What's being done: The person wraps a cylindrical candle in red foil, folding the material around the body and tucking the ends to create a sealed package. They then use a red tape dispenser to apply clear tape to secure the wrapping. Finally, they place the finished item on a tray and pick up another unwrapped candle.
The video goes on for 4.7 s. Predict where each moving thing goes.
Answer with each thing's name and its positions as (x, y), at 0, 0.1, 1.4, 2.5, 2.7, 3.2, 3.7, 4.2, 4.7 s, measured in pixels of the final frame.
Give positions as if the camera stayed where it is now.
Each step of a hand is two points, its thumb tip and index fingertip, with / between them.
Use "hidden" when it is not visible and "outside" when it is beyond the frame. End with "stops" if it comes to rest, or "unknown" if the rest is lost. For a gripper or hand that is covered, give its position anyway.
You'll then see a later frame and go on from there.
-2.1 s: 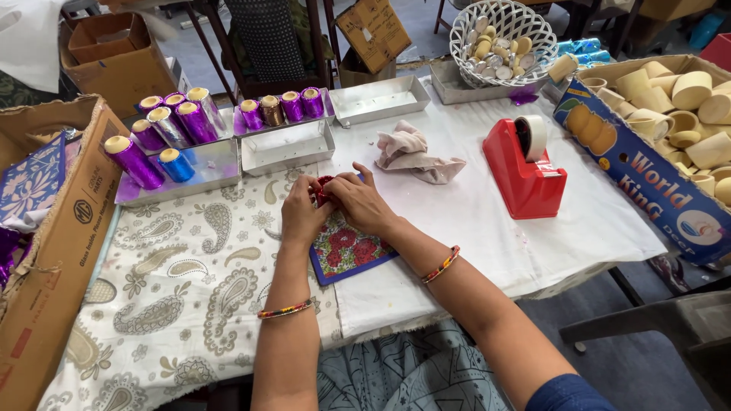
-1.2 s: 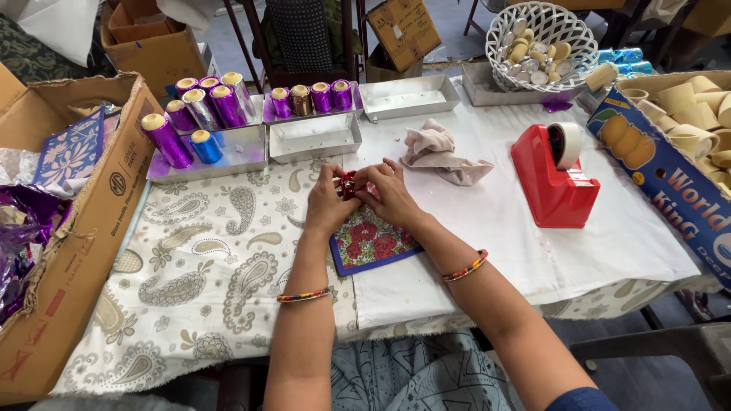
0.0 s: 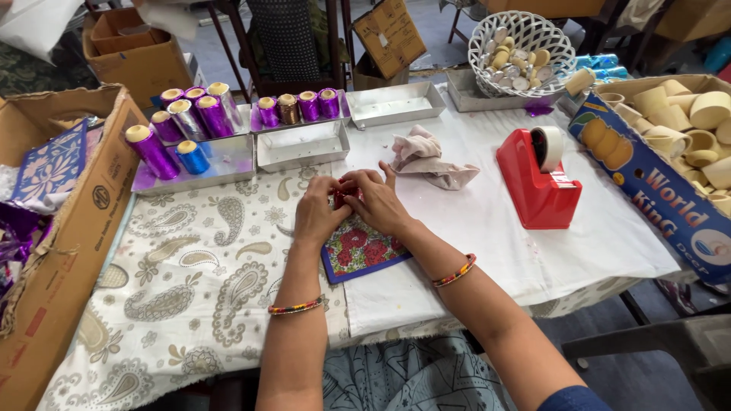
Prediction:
right hand: (346, 197)/(344, 179) (348, 198)/(343, 187) (339, 202)/(338, 196) (339, 202)/(339, 190) (339, 202)/(340, 188) (340, 202)/(341, 190) (342, 202)/(343, 192) (352, 189)/(352, 183) (676, 154)/(676, 149)

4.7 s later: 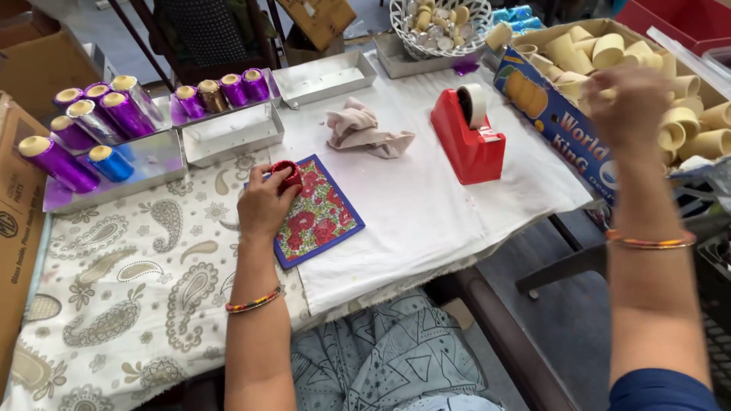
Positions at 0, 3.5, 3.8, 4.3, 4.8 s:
right hand: (592, 97)/(592, 93) (653, 140)/(689, 124) (628, 147)/(642, 136) (675, 114)/(678, 106) (665, 152)/(679, 140)

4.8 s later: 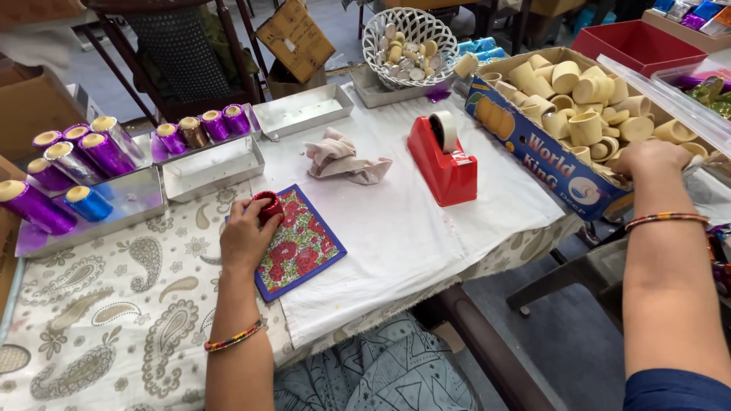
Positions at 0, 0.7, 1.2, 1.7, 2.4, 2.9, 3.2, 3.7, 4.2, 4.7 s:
left hand: (280, 217)/(267, 202) (273, 217)/(260, 201) (274, 218)/(260, 204) (281, 217)/(264, 199) (281, 218)/(234, 178) (279, 218)/(240, 178) (273, 214)/(250, 184) (279, 215)/(260, 194) (276, 216)/(260, 197) (262, 205)/(259, 194)
right hand: (626, 169)/(637, 157) (621, 132)/(627, 118) (600, 125)/(598, 124) unknown

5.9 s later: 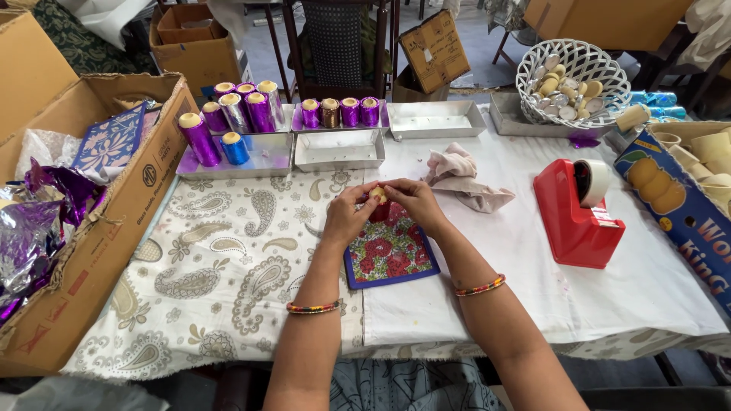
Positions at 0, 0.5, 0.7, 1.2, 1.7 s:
red foil-wrapped cylinder: (380, 208) (381, 209) (380, 208) (378, 205) (283, 152)
small round cream lid: (378, 195) (377, 198) (379, 196) (378, 198) (282, 148)
left hand: (376, 197)/(374, 184) (376, 198)/(374, 186) (376, 198)/(374, 186) (389, 211)/(374, 178) (296, 152)/(273, 139)
right hand: (385, 191)/(379, 185) (384, 194)/(379, 187) (386, 191)/(380, 185) (389, 184)/(382, 178) (364, 209)/(369, 194)

